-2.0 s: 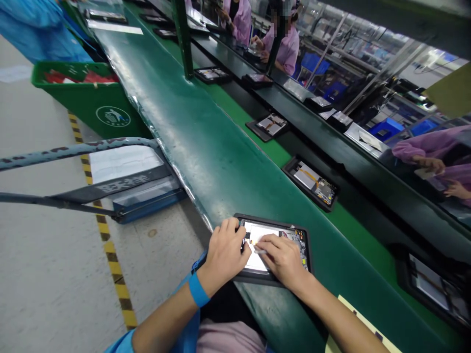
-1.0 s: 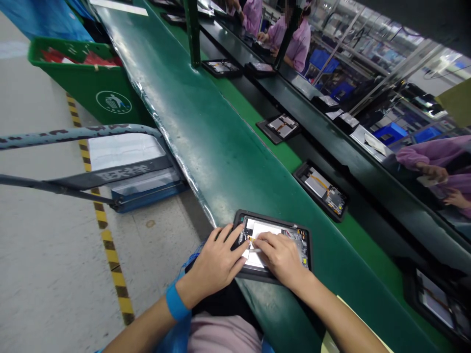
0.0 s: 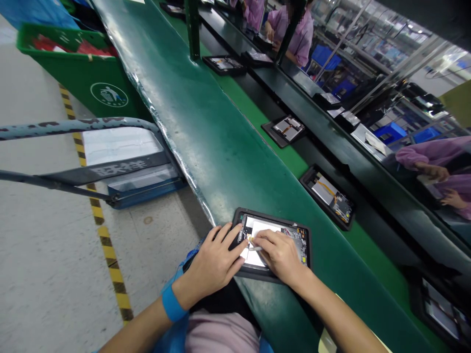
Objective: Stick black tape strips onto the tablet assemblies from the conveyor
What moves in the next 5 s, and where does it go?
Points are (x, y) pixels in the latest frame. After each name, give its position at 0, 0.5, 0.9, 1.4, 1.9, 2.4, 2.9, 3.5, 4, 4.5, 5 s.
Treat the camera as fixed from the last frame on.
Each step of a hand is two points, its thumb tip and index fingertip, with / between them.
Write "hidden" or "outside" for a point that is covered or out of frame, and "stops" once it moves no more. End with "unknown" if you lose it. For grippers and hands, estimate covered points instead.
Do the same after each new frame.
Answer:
metal tweezers: (256, 248) (258, 252) (259, 255) (256, 245) (252, 236) (256, 235) (348, 286) outside outside stops
left hand: (242, 256)/(250, 240) (243, 258)/(250, 240) (243, 259)/(250, 242) (249, 269)/(253, 241) (248, 270)/(252, 241) (251, 273)/(252, 241) (275, 307)/(280, 277) outside outside outside outside
right hand: (258, 244)/(253, 243) (257, 246)/(252, 241) (257, 255)/(252, 241) (260, 250)/(250, 241) (250, 237)/(254, 237) (255, 233)/(260, 236) (337, 280)/(335, 280) (351, 352)/(341, 343) (348, 349)/(341, 349) (347, 343)/(345, 352) (348, 345)/(344, 351)

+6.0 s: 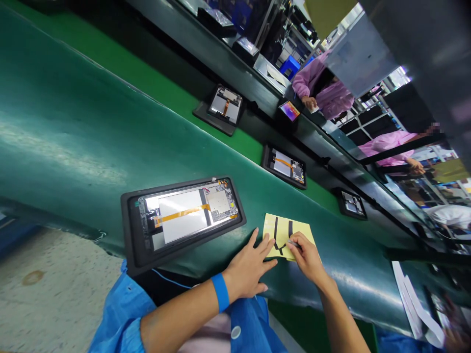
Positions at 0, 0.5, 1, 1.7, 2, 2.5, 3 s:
metal tweezers: (292, 244) (296, 240) (255, 233) (174, 239) (161, 222) (163, 216) hidden
short black tape strip: (281, 251) (284, 242) (244, 236) (129, 268) (138, 258) (123, 245) (107, 232)
short black tape strip: (284, 246) (287, 240) (244, 237) (174, 230) (143, 227) (144, 224) (148, 225)
left hand: (269, 289)/(277, 261) (269, 274)/(268, 251) (243, 244)/(246, 251) (141, 269)/(154, 258) (137, 262)/(148, 242) (155, 252)/(158, 225) (120, 239)/(120, 213)
right hand: (288, 243)/(289, 248) (291, 240)/(291, 244) (250, 232)/(251, 238) (174, 233)/(176, 237) (160, 222)/(163, 225) (160, 215)/(159, 213) (206, 249)/(207, 234)

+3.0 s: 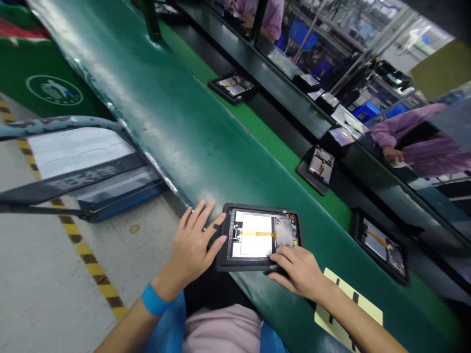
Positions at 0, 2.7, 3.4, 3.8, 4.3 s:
tablet assembly in black tray: (261, 238) (299, 157) stops
tablet assembly on flat black tray: (318, 167) (324, 193) (253, 236) (254, 232) (254, 232)
metal tweezers: hidden hidden (266, 299) (238, 253) (238, 252)
short black tape strip: (216, 227) (191, 245) (205, 227) hidden hidden
left hand: (220, 235)/(225, 216) (196, 248)/(205, 236) (209, 236)/(213, 224) (219, 234)/(219, 227) (220, 231)/(220, 228)
right hand: (270, 275)/(271, 261) (339, 196)/(336, 202) (245, 316)/(238, 309) (238, 248)/(232, 234) (236, 249)/(234, 232)

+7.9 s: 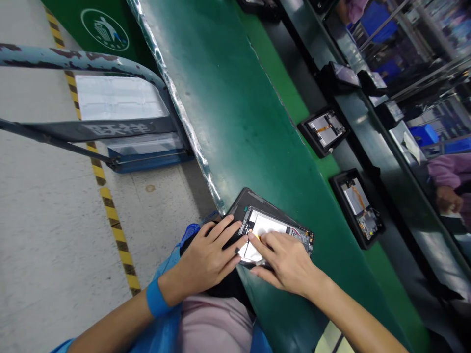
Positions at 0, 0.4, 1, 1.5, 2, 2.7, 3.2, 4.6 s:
metal tweezers: hidden hidden hidden hidden hidden hidden (260, 245) (273, 260)
short black tape strip: hidden hidden hidden hidden hidden hidden (236, 246) (248, 248)
left hand: (238, 253)/(249, 237) (238, 254)/(248, 239) (238, 254)/(248, 240) (241, 255)/(249, 239) (242, 254)/(250, 237) (240, 255)/(248, 238) (237, 248)/(244, 239) (254, 254)/(247, 267)
right hand: (251, 273)/(249, 237) (257, 271)/(251, 234) (252, 269)/(252, 236) (249, 266)/(253, 236) (246, 267)/(251, 235) (247, 268)/(251, 234) (260, 243)/(261, 237) (263, 264)/(265, 261)

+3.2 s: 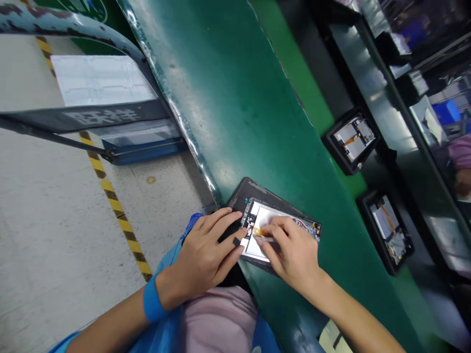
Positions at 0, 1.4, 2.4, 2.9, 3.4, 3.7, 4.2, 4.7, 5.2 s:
metal tweezers: (263, 239) (278, 257) (272, 259) (266, 257) (264, 260) (267, 256) (268, 253) stops
short black tape strip: (236, 241) (249, 245) (235, 225) (239, 238) hidden hidden hidden hidden hidden
left hand: (237, 243)/(245, 234) (256, 251)/(249, 265) (241, 230)/(237, 243) (240, 244)/(240, 243) (243, 247)/(249, 237) (245, 247)/(253, 233) (248, 249)/(253, 232) (248, 250)/(254, 232) (246, 252)/(255, 234)
right hand: (263, 238)/(264, 231) (267, 261)/(269, 257) (264, 244)/(259, 243) (268, 240)/(260, 237) (267, 243)/(258, 239) (266, 241)/(257, 238) (266, 241)/(257, 238) (268, 237)/(257, 237) (266, 228)/(260, 229)

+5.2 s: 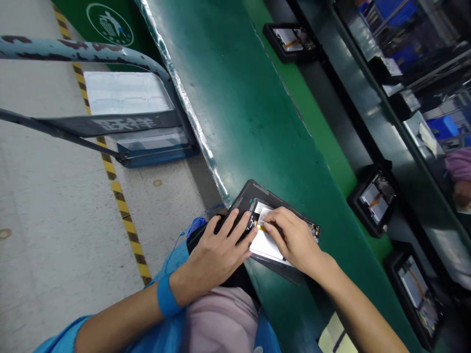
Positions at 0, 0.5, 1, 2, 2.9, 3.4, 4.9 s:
tablet assembly on flat black tray: (277, 231) (277, 231) (277, 231) (277, 231) (277, 231) (277, 231) (357, 170)
metal tweezers: (269, 245) (265, 245) (261, 245) (279, 232) (262, 220) hidden hidden
short black tape strip: hidden hidden (244, 256) (254, 221) hidden hidden hidden
left hand: (249, 248)/(257, 231) (248, 251)/(256, 230) (243, 259)/(257, 253) (242, 260)/(248, 265) (249, 250)/(258, 227) (249, 238)/(257, 219) (265, 241)/(282, 233)
right hand: (268, 225)/(263, 226) (262, 223)/(265, 230) (258, 249)/(255, 245) (274, 236)/(274, 238) (259, 222)/(258, 224) (262, 265)/(262, 252) (348, 196)/(347, 192)

